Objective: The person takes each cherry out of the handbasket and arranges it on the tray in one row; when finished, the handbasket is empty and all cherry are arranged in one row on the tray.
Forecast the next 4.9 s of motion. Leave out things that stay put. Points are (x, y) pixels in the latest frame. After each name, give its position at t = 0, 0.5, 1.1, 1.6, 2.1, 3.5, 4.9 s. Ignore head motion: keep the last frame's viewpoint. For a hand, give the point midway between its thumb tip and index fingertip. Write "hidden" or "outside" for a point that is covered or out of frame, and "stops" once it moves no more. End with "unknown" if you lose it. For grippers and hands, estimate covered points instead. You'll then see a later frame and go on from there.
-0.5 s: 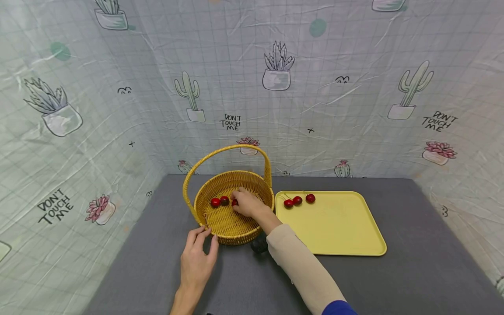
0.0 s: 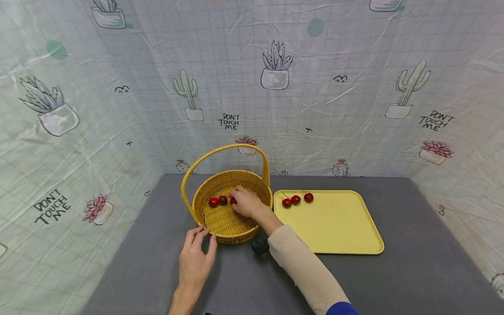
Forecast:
red cherry: (233, 200) (236, 201) (244, 201) (256, 198) (276, 197) (320, 198) (320, 200)
right hand: (228, 203) (229, 204) (237, 201) (251, 200) (271, 199) (317, 198) (318, 197)

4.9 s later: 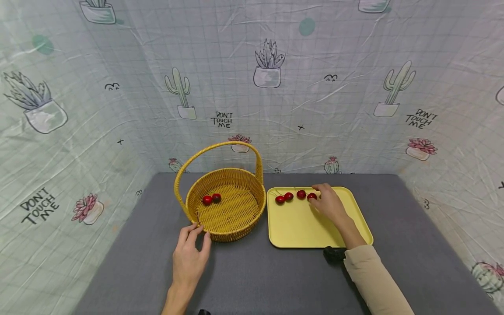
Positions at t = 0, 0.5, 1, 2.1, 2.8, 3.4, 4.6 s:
right hand: (310, 194) (305, 189) (292, 185) (254, 187) (234, 189) (229, 192) (211, 204)

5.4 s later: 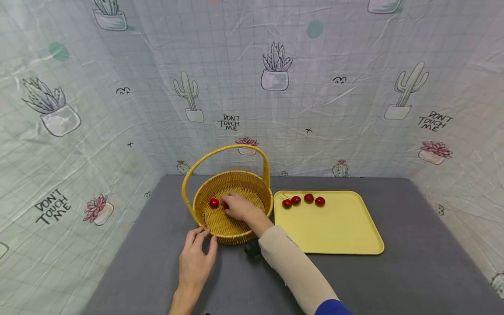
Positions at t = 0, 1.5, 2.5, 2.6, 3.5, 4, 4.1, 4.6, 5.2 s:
red cherry: (224, 205) (249, 194) (306, 189) (310, 190) (334, 197) (333, 199) (333, 199) (333, 201) hidden
right hand: (221, 209) (244, 195) (302, 191) (306, 191) (330, 198) (330, 200) (330, 200) (331, 199) (322, 189)

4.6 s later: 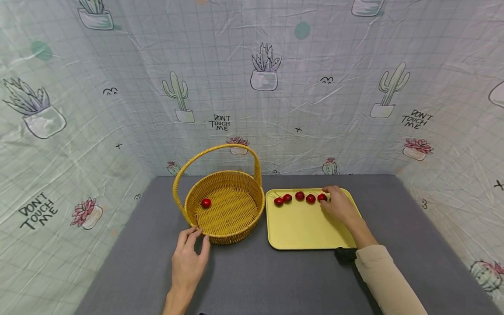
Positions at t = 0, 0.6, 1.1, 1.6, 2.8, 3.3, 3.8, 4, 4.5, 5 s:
right hand: (320, 196) (312, 187) (294, 183) (272, 184) (226, 193) (215, 199) (211, 201) (209, 202) (204, 205) (201, 213)

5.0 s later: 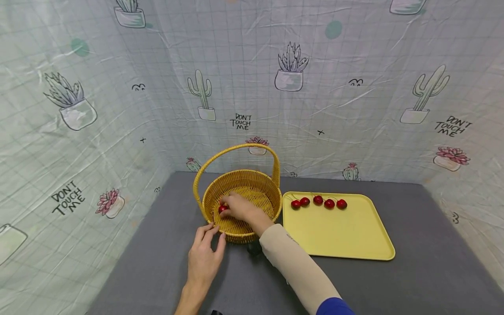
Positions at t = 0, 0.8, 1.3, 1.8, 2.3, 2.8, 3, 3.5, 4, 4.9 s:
red cherry: (223, 208) (224, 211) (234, 206) (253, 197) (278, 195) (310, 191) (324, 191) (346, 193) (357, 198) (358, 205)
right hand: (218, 211) (219, 215) (227, 210) (246, 200) (272, 196) (304, 193) (318, 192) (342, 194) (352, 199) (353, 205)

